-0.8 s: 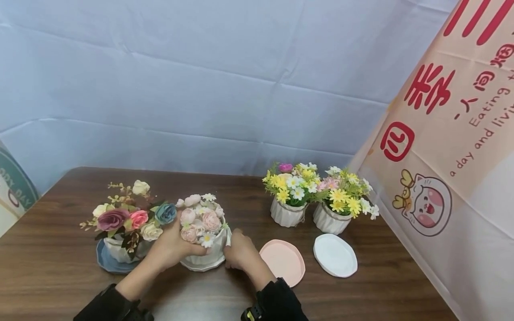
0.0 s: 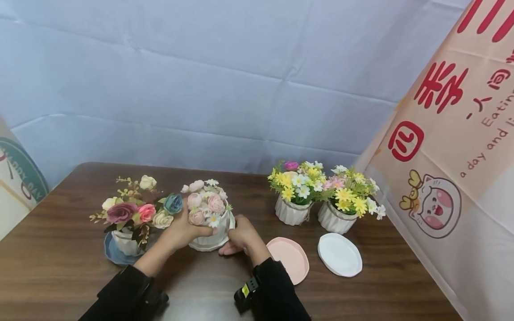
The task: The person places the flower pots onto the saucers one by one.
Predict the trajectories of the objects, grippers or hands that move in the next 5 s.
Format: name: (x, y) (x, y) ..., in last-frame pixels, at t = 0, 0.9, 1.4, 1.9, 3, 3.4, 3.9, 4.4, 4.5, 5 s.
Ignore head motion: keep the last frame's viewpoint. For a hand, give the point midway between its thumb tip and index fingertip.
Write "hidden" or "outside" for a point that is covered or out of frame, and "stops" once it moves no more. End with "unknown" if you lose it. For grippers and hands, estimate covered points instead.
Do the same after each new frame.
white pot with pale pink flowers: (207, 214) (207, 196) stops
pale green saucer: (209, 237) (208, 219) (208, 216) stops
left hand: (209, 211) (210, 193) (211, 191) (211, 191) (209, 193) (205, 201) (205, 210) (214, 225) (215, 230) (216, 235)
right hand: (236, 228) (233, 210) (234, 207) (233, 207) (234, 210) (235, 217) (237, 224) (239, 226) (240, 228) (244, 229)

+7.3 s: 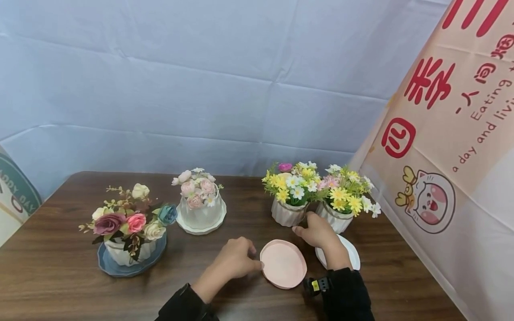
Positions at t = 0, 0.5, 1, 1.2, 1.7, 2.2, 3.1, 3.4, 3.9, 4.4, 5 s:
pink saucer: (284, 264) (284, 264) (281, 265) (282, 265) (284, 266) (282, 258) (261, 248) (250, 245) (245, 246) stops
left hand: (264, 260) (266, 258) (268, 258) (268, 259) (266, 260) (262, 252) (243, 242) (235, 241) (231, 242) stops
right hand: (306, 221) (306, 209) (298, 209) (296, 204) (297, 200) unknown

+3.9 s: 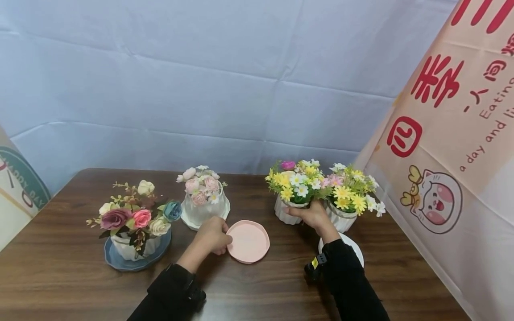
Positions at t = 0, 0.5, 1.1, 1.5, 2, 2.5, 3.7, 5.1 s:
white pot with yellow daisies and a magenta flower: (294, 193) (295, 193) (294, 193) (293, 189) (288, 194) (275, 200) (251, 215) (249, 220)
right hand: (300, 198) (298, 198) (300, 197) (298, 193) (293, 198) (282, 205) (259, 221) (257, 226)

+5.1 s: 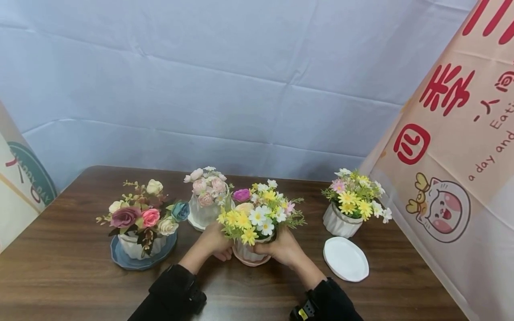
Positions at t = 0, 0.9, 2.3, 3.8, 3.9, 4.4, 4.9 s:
white pot with yellow daisies and a magenta flower: (255, 222) (262, 206) (264, 196) stops
pink saucer: (252, 250) (259, 232) (262, 222) stops
left hand: (240, 240) (248, 228) (251, 217) (254, 229) (255, 231) (257, 242) (255, 244)
right hand: (263, 228) (272, 210) (275, 202) (274, 207) (275, 210) (282, 224) (286, 231)

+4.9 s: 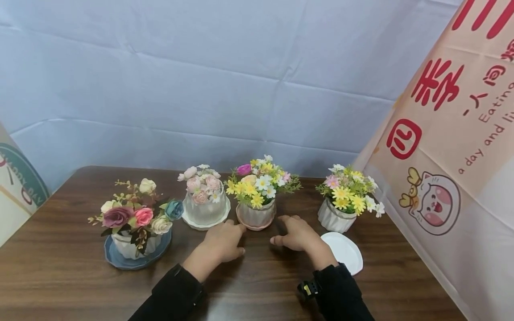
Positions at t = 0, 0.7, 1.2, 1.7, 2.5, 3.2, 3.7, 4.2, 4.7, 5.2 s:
left hand: (250, 241) (257, 242) (277, 247) (284, 242) (297, 250) (309, 253) (316, 252) (321, 251) (322, 252) (323, 255)
right hand: (281, 228) (292, 228) (309, 227) (324, 225) (348, 223) (345, 208) (349, 212) stops

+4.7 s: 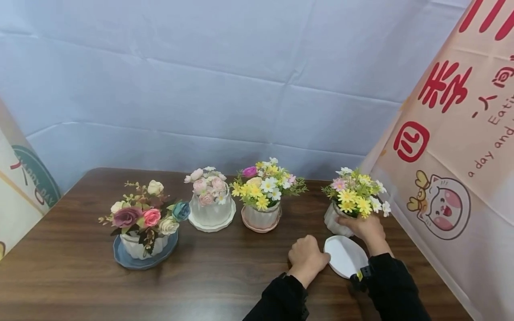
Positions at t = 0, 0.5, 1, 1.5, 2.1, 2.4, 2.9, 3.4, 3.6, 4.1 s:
white saucer: (346, 257) (344, 260) (346, 252) (342, 250) (320, 248) (312, 251) (304, 255) (296, 256) stops
left hand: (328, 255) (329, 258) (331, 252) (326, 248) (305, 245) (297, 247) (287, 247) (281, 249) stops

